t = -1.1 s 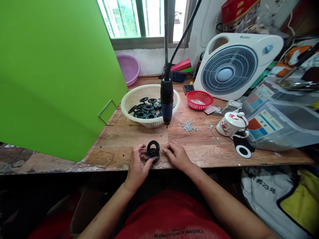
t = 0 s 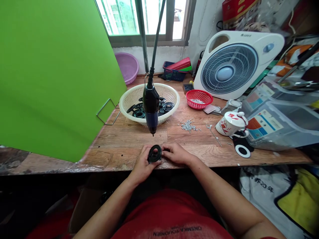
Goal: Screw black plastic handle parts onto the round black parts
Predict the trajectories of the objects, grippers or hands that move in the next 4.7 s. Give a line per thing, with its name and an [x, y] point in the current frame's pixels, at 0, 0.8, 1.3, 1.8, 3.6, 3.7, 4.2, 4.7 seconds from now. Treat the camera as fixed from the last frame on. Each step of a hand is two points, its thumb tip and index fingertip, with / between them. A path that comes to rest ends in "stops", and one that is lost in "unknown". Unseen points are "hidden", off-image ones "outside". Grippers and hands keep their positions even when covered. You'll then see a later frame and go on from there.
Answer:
black and blue electric screwdriver: [152, 108] [168, 118] [180, 143] [154, 173] [142, 109] stops
round black part with ring handle: [155, 155] [149, 164] [149, 167] hidden hidden hidden hidden hidden
round black part with ring handle: hidden hidden hidden hidden hidden hidden [108, 136] [113, 149]
round black part with ring handle: hidden hidden hidden hidden hidden hidden [123, 139] [130, 135]
left hand: [160, 160]/[159, 151] [153, 155]/[155, 159] [153, 155]/[156, 158] unknown
right hand: [162, 153]/[161, 155] [155, 128]/[156, 111] [154, 163]/[156, 140] [146, 200]/[141, 170] [190, 132]/[189, 132] stops

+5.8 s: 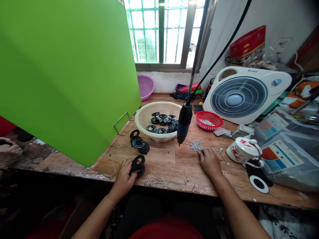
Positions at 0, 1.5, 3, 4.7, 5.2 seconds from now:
black and blue electric screwdriver: [184, 123] [184, 123] hidden [197, 122] [197, 122]
round black part with ring handle: [138, 166] [160, 174] [146, 183] hidden hidden
left hand: [138, 169]/[141, 161] [165, 181]/[165, 172] [150, 172]/[151, 174] [112, 223]/[114, 214] [142, 226]/[141, 215]
right hand: [201, 152]/[201, 154] [168, 173]/[168, 177] unknown

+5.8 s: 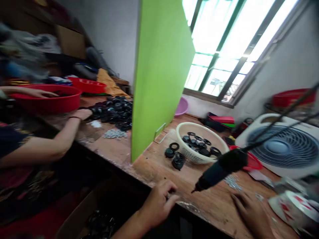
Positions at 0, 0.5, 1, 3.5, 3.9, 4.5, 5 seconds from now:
black and blue electric screwdriver: [222, 170] [222, 170] [222, 170] hidden [281, 181] [292, 209] [225, 149]
round black part with ring handle: hidden [195, 146] [204, 141] [211, 205] [209, 204] [214, 212] [162, 210]
left hand: [178, 197]/[178, 194] [197, 150]/[198, 141] [207, 144]/[205, 140] [219, 204]/[214, 201] [217, 194]/[212, 196] [221, 203]/[220, 208] [169, 216]/[166, 213]

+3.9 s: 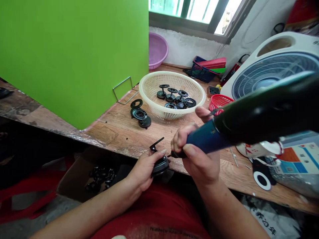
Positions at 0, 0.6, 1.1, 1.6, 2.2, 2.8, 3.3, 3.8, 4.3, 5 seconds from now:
black and blue electric screwdriver: [244, 123] [242, 162] [186, 94] [186, 94] [186, 94] [186, 94] [186, 94] [191, 111] [198, 110] [253, 163]
round black part with ring handle: [143, 118] [143, 118] [143, 118] [144, 120] [167, 156] [170, 158] [171, 160] [166, 159] [169, 168] [160, 165]
round black part with ring handle: [159, 160] [161, 167] [112, 172] hidden hidden hidden hidden hidden hidden hidden
left hand: [168, 150]/[166, 151] [170, 158]/[170, 161] [118, 176]/[116, 173] [146, 125]/[147, 119] [169, 166]/[163, 153] [166, 162]/[164, 158] [166, 163]/[167, 157] [164, 160]/[169, 154] [171, 172]/[172, 167] [169, 155]/[167, 161]
right hand: [183, 145]/[189, 128] [181, 170]/[182, 151] [207, 143]/[206, 136] [209, 143]/[210, 145] [175, 156]/[174, 159] [175, 160]/[173, 162] [174, 161]/[169, 163] [200, 122]/[197, 102] [179, 133]/[182, 108] [205, 183]/[210, 145]

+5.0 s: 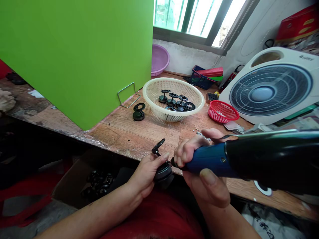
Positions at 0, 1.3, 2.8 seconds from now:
black and blue electric screwdriver: [247, 158] [193, 103] [193, 103]
round black part with ring handle: [139, 112] [144, 112] [161, 156]
left hand: [171, 154]/[168, 161] [147, 115]/[146, 111] [166, 161]/[166, 155]
right hand: [204, 171]/[208, 140] [211, 145]/[210, 145] [170, 158]/[167, 159]

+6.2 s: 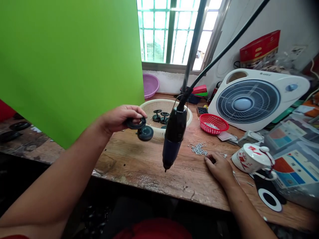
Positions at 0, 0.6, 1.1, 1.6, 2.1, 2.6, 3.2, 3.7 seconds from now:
black and blue electric screwdriver: [174, 136] [174, 136] [174, 136] [174, 136] [174, 136] [174, 136] [185, 133] [218, 156]
round black part with ring handle: hidden [150, 167] [166, 164] [165, 177] [169, 182] [170, 183] [154, 185] [153, 185]
right hand: [207, 158]/[207, 159] [181, 179]/[180, 182] [174, 181]/[173, 183] [174, 182]/[175, 184] [170, 180]/[169, 182] [170, 182]/[168, 184] [168, 152]/[169, 132] [170, 177]/[175, 152]

